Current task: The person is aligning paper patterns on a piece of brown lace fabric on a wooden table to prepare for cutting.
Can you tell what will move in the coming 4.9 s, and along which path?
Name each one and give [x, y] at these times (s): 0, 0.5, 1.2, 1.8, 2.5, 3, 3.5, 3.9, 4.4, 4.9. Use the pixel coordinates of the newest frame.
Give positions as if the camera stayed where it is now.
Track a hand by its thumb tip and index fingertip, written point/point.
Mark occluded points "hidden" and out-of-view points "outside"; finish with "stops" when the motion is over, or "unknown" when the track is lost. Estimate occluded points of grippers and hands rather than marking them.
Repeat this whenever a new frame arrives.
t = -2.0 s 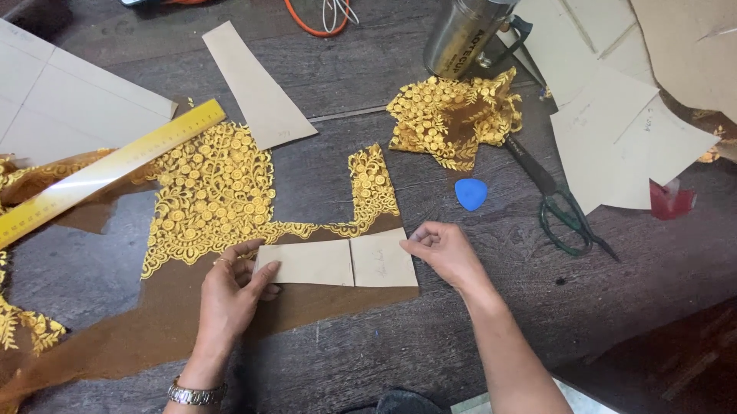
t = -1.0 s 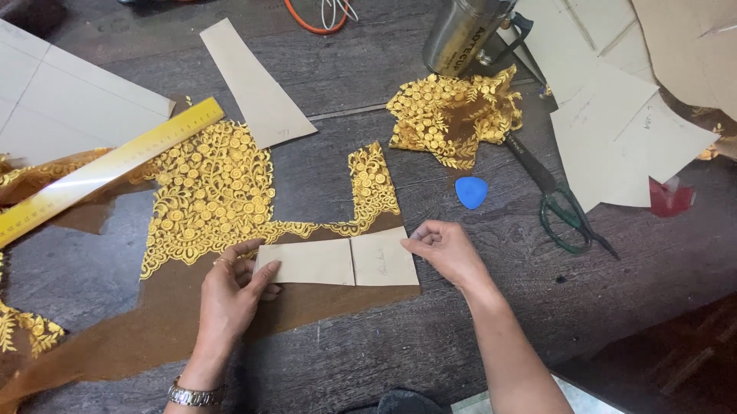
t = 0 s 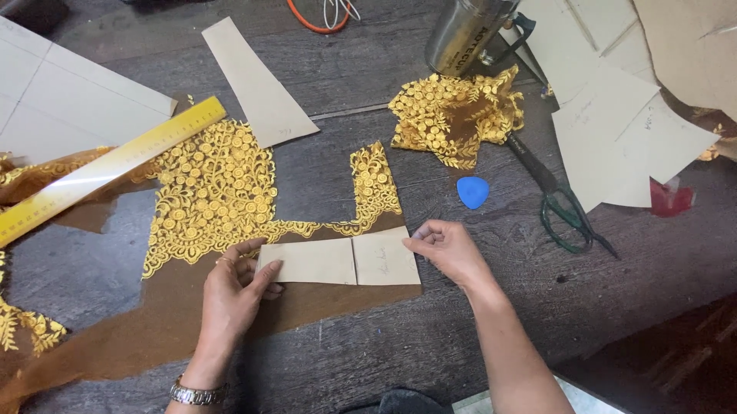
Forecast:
tapered paper pattern with a fold and handwriting: [341, 260] [344, 260] [367, 230] [304, 258] [336, 269] [336, 276] stops
left hand: [278, 264]/[266, 242] [276, 265]/[266, 244] [322, 277]/[316, 225] [307, 269]/[315, 269] [280, 288]/[279, 285] [263, 289]/[266, 286] stops
right hand: [404, 241]/[415, 249] [406, 238]/[415, 245] [353, 210]/[357, 208] [354, 291]/[355, 252] [408, 258]/[412, 269] [405, 258]/[417, 271] stops

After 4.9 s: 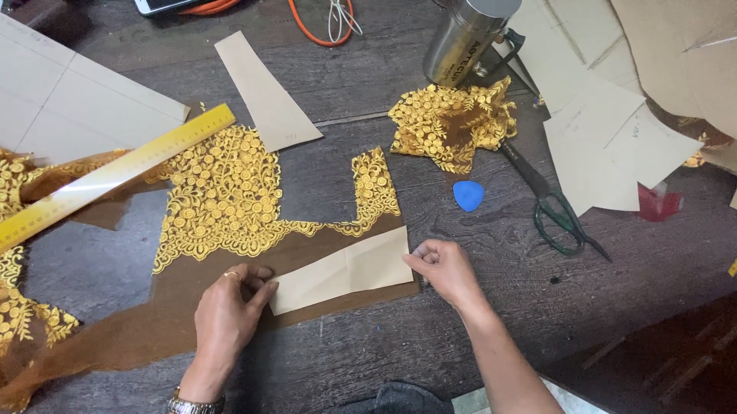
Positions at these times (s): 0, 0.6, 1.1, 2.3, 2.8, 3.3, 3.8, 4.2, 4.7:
tapered paper pattern with a fold and handwriting: [342, 273] [340, 273] [376, 266] [510, 173] stops
brown mesh fabric with yellow lace: [215, 253] [215, 253] [215, 253] [222, 264] [212, 279] [200, 404] [227, 305] [192, 296] [225, 293]
left hand: [273, 285]/[269, 279] [271, 284]/[268, 279] [303, 286]/[302, 281] [170, 376]/[188, 337] [155, 376]/[166, 362] unknown
right hand: [404, 257]/[418, 268] [406, 260]/[416, 269] [447, 264]/[450, 267] [441, 277]/[419, 263] [434, 279]/[423, 263] [431, 269]/[436, 272] [395, 212]/[402, 210] [337, 252]/[329, 215] [383, 233]/[393, 194]

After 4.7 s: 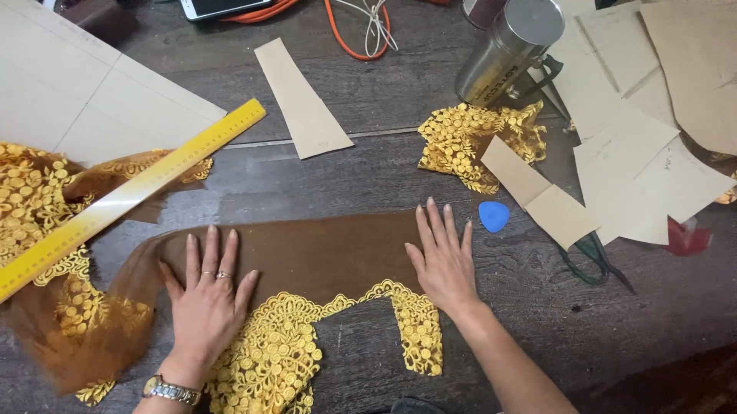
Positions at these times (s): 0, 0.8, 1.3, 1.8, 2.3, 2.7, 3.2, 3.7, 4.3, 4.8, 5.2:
tapered paper pattern with a fold and handwriting: [538, 195] [538, 195] [538, 195] [539, 192] [414, 243] [355, 264] [365, 272] [362, 283] [415, 295] [464, 307] [417, 294]
left hand: [259, 273]/[236, 231] [242, 268]/[216, 224] [232, 276]/[209, 231] [266, 291]/[253, 247] [362, 311]/[369, 276] [354, 281]/[350, 289] [364, 286]/[350, 304] [372, 293]/[375, 282] [386, 321]/[376, 333] [473, 316]/[469, 306] [437, 292]/[433, 295]
right hand: [406, 246]/[418, 207] [384, 255]/[399, 214] [482, 226]/[496, 207] [554, 221]/[552, 196] [443, 270]/[428, 259] [411, 284]/[399, 268] [396, 271]/[391, 257] [373, 283]/[385, 292] [424, 290]/[436, 300] [480, 285]/[487, 288] [502, 254]/[476, 258]

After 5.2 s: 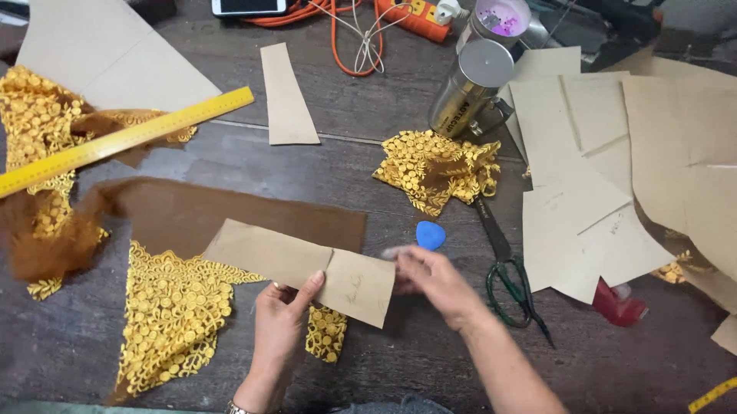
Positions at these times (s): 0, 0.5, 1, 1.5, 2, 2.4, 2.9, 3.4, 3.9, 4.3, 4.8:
tapered paper pattern with a fold and handwriting: [302, 270] [280, 261] [294, 228] [298, 226] stops
left hand: [322, 274]/[323, 279] [297, 270]/[292, 286] [304, 241]/[298, 259] [304, 239]/[299, 257] [307, 236]/[301, 256] stops
right hand: [396, 259]/[382, 262] [354, 270]/[355, 270] [360, 240]/[363, 244] [363, 236]/[366, 242] [361, 255]/[363, 241] [349, 254]/[358, 232] stops

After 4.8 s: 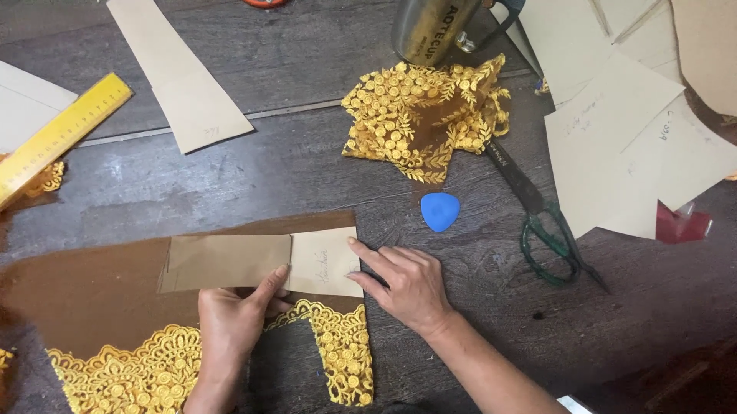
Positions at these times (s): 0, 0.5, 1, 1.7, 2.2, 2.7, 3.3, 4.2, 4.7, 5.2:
left hand: [287, 270]/[286, 287] [286, 271]/[286, 292] [279, 273]/[277, 302] [238, 282]/[224, 264] [270, 258]/[264, 236] [284, 294]/[295, 268] [283, 276]/[293, 271] [166, 286]/[152, 270] [208, 287]/[199, 266] [268, 287]/[263, 268]

